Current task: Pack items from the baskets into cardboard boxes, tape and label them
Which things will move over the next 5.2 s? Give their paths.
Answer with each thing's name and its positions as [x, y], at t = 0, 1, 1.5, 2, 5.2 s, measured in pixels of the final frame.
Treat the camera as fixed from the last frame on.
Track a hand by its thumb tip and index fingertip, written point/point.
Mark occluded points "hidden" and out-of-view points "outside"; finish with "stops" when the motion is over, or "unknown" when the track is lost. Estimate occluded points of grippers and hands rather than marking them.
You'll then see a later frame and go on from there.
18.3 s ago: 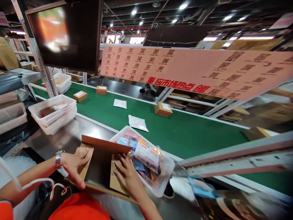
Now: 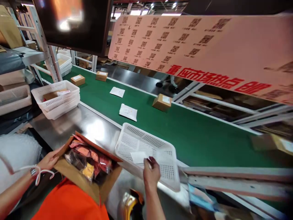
brown cardboard box: [88, 168] [93, 152] [94, 154] [94, 152] [99, 173]
plastic bag of colorful items: [88, 161] [87, 151] [90, 152] [95, 145] hidden
yellow tape dispenser: [130, 206] [130, 206] [130, 206] [130, 206] [132, 186]
left hand: [63, 154]/[68, 145] [78, 154]/[84, 138] [84, 155]/[87, 144] [85, 151]/[83, 143] [92, 150]/[90, 146]
right hand: [143, 157]/[145, 156] [86, 156]/[84, 143] [94, 148]/[90, 144] [100, 149]/[98, 147] [140, 192]/[139, 182]

